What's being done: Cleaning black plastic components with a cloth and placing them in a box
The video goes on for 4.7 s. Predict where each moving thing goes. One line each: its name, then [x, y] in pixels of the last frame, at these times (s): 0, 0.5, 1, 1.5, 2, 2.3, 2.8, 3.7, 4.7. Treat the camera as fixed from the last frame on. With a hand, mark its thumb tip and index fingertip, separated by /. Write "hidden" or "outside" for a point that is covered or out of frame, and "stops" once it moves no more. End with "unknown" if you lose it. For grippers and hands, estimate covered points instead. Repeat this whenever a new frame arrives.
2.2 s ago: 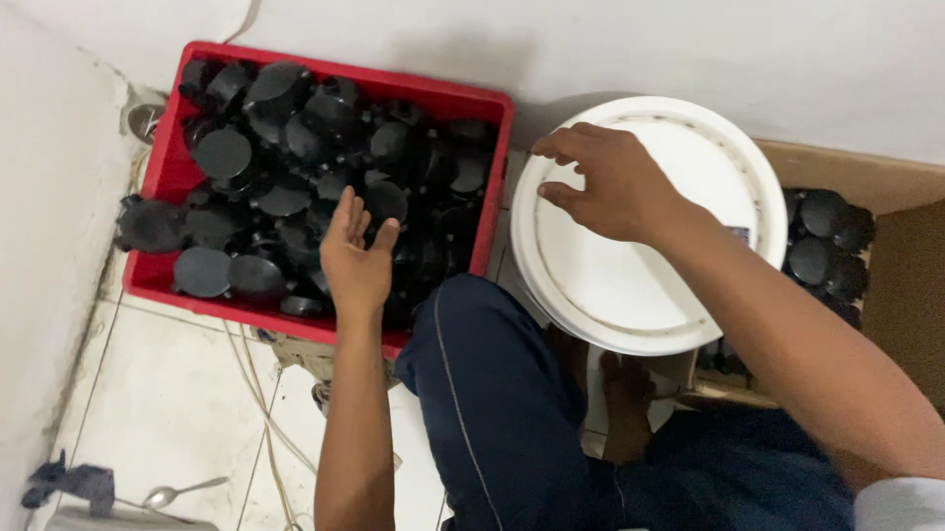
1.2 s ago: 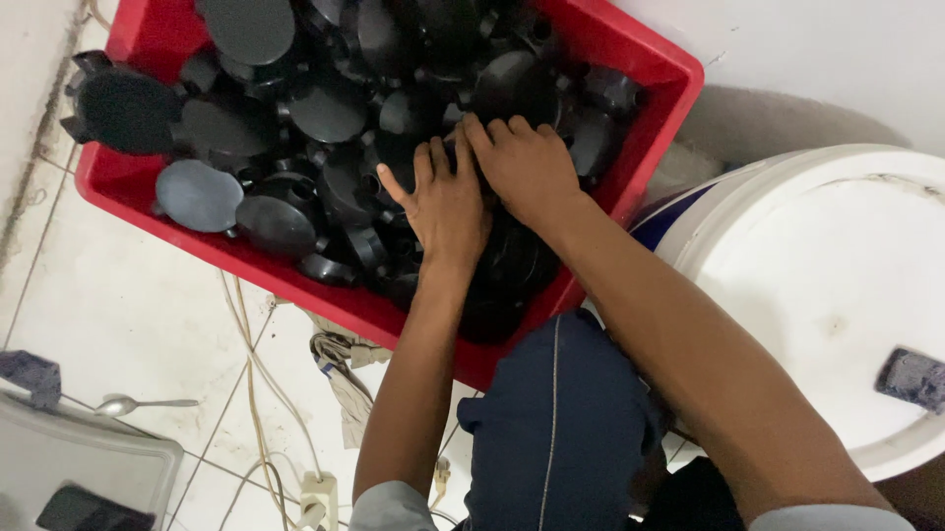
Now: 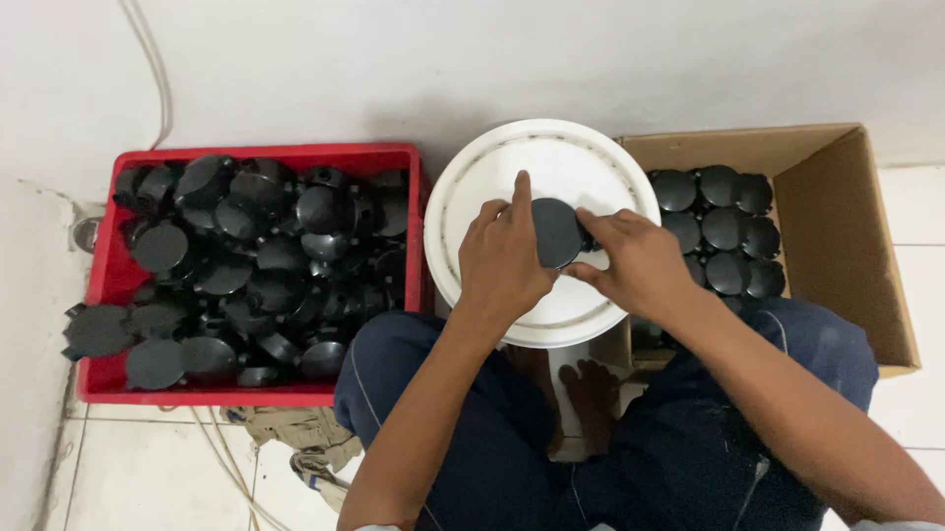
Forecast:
patterned purple-grey cloth: [611, 227] [611, 227] [611, 227] [611, 231] [592, 246] [586, 263] [571, 238] [582, 303] [585, 216]
round black plastic component: [549, 233] [571, 208] [558, 235] [564, 234] [577, 230] stops
left hand: [550, 270]/[523, 176] [567, 252]/[556, 179] [528, 271]/[533, 234] [546, 275]/[533, 219] [568, 234]/[569, 205] [574, 244]/[579, 244] [540, 225]/[555, 228] [584, 281]/[584, 256] [572, 217]/[554, 193]
right hand: [574, 270]/[578, 213] [589, 228]/[601, 195] [572, 265]/[560, 256] [634, 249]/[623, 226] [610, 247]/[608, 226] [598, 261]/[600, 245] [583, 276]/[582, 282] [598, 285]/[598, 270] [600, 226]/[608, 225]

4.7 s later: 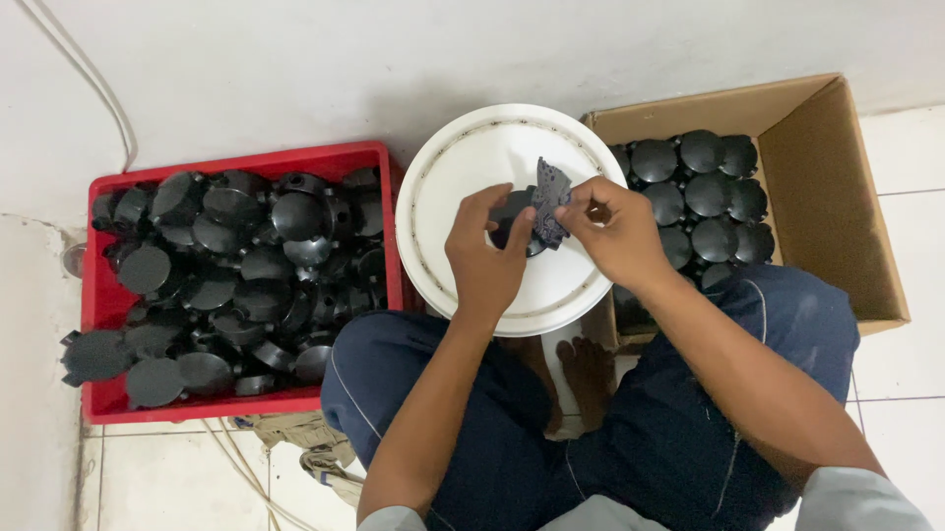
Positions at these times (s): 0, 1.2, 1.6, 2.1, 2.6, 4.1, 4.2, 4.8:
patterned purple-grey cloth: [551, 202] [543, 200] [544, 215] [521, 212] [541, 203] [564, 245] stops
left hand: [528, 208]/[508, 186] [507, 219]/[502, 201] [511, 225]/[511, 212] [505, 205]/[506, 200] [509, 210]/[509, 190] [531, 233]/[534, 228] [527, 238]/[532, 236] [557, 245]/[541, 214]
right hand: [563, 212]/[570, 210] [582, 222]/[593, 181] [567, 220]/[574, 183] [573, 215]/[596, 177] [572, 210]/[562, 204] [589, 221]/[584, 219] [593, 221]/[586, 226] [574, 254]/[568, 213]

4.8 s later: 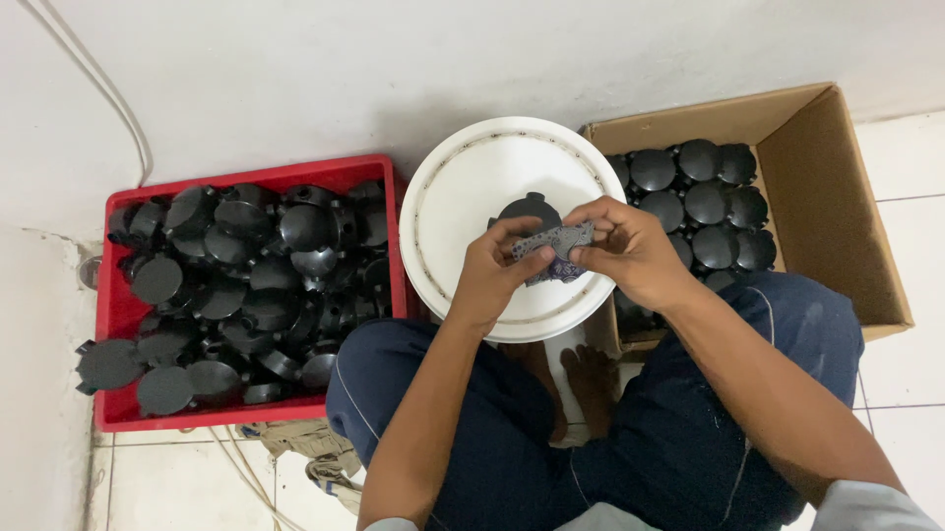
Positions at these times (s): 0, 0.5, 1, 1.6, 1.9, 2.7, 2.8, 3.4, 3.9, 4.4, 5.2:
patterned purple-grey cloth: [555, 248] [544, 236] [539, 235] [557, 237] [555, 240] [543, 238] [545, 243] [558, 249] [546, 240] [551, 235] [556, 258]
left hand: [553, 252]/[537, 223] [538, 240]/[527, 222] [532, 238]/[521, 218] [539, 265]/[524, 210] [543, 260]/[523, 208] [515, 234]/[516, 225] [519, 237]/[522, 229] [547, 256]/[540, 258] [536, 241]/[532, 245] [549, 246]/[542, 240] [527, 243]/[544, 242]
right hand: [570, 261]/[563, 222] [573, 235]/[584, 205] [562, 236]/[564, 230] [585, 238]/[594, 237] [584, 248]/[591, 243] [577, 244]/[587, 220] [580, 254]/[584, 211] [558, 258]/[562, 253] [568, 245]/[564, 244] [571, 239]/[569, 242] [581, 249]/[564, 248]

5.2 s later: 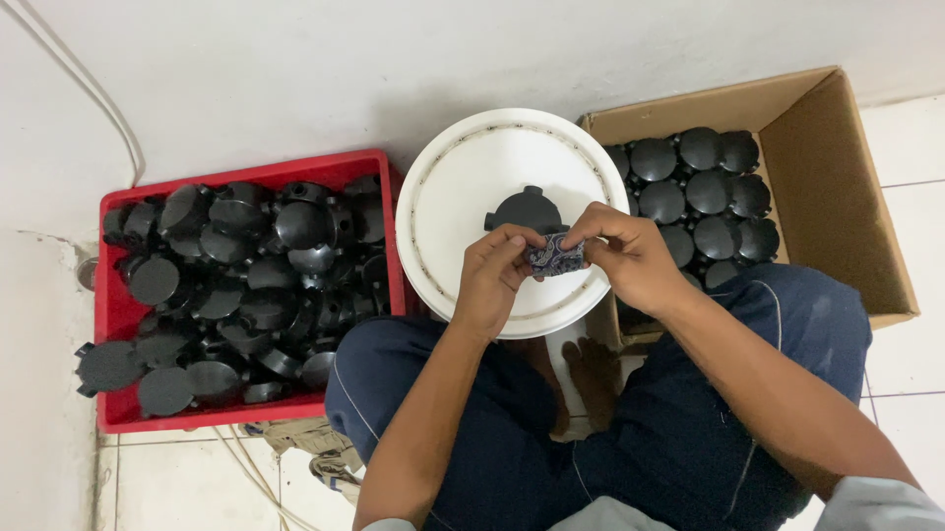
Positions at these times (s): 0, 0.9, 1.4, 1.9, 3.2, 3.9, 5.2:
patterned purple-grey cloth: [555, 254] [552, 269] [556, 244] [569, 232] [529, 243] [535, 235] [512, 201]
left hand: [526, 238]/[543, 236] [556, 259]/[551, 241] [540, 234]/[539, 230] [547, 244]/[506, 203] [520, 256]/[472, 183] [533, 261]/[476, 182] [532, 267]/[468, 181]
right hand: [581, 243]/[563, 243] [559, 262]/[561, 266] [566, 231]/[559, 238] [575, 219]/[575, 229] [537, 266]/[522, 259] [544, 256]/[529, 249] [516, 221]/[499, 216]

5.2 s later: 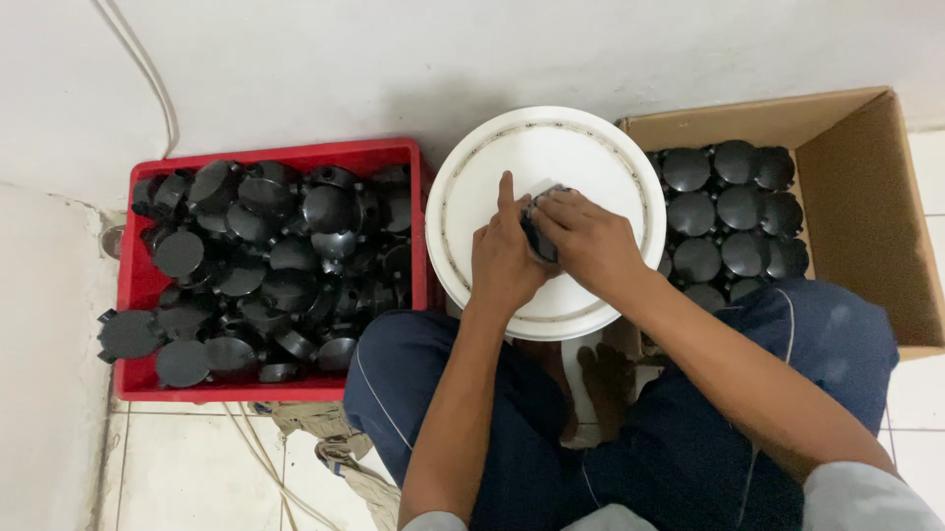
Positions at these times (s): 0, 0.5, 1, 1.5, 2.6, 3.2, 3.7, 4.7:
patterned purple-grey cloth: [548, 201] [578, 211] [588, 235] [575, 242] [561, 202] [565, 193] [553, 197] [571, 208]
right hand: [551, 221]/[533, 215] [593, 228]/[575, 211] [596, 254]/[579, 242] [576, 266]/[560, 258] [562, 222]/[546, 216] [567, 210]/[550, 201] [550, 210]/[540, 209] [587, 225]/[571, 214]

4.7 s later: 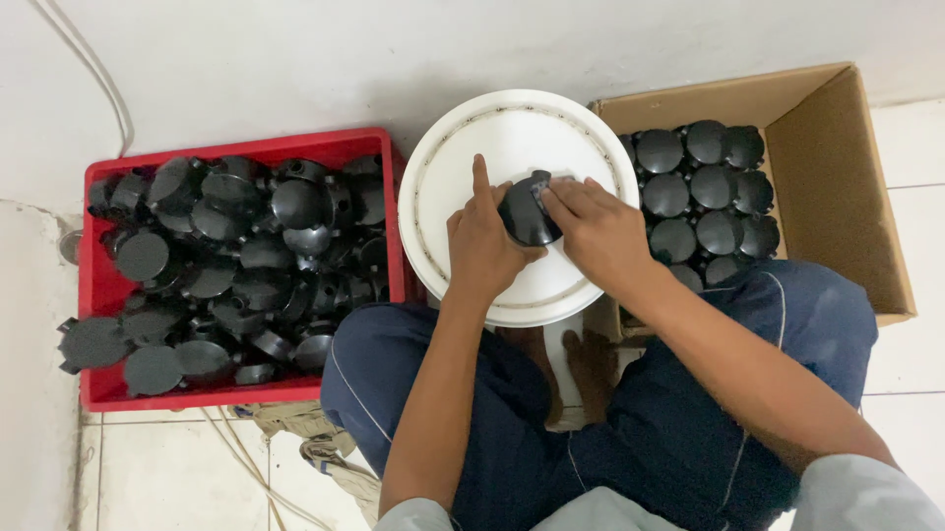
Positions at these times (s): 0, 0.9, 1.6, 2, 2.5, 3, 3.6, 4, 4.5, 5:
patterned purple-grey cloth: [543, 192] [555, 194] [552, 188] [540, 216] [573, 200] [578, 195] [550, 201] [547, 199] [557, 185] [564, 185]
left hand: [538, 255]/[477, 160] [546, 243]/[480, 157] [542, 244]/[478, 159] [535, 244]/[484, 159] [552, 235]/[510, 174] [550, 235]/[527, 187] [540, 231]/[526, 186] [543, 229]/[529, 188] [543, 226]/[526, 187] [543, 228]/[511, 189]
right hand: [560, 208]/[544, 198] [569, 213]/[551, 201] [567, 204]/[549, 194] [545, 243]/[528, 237] [595, 214]/[570, 205] [585, 210]/[574, 184] [560, 221]/[539, 213] [569, 211]/[550, 202] [581, 203]/[563, 186] [580, 200]/[565, 184]

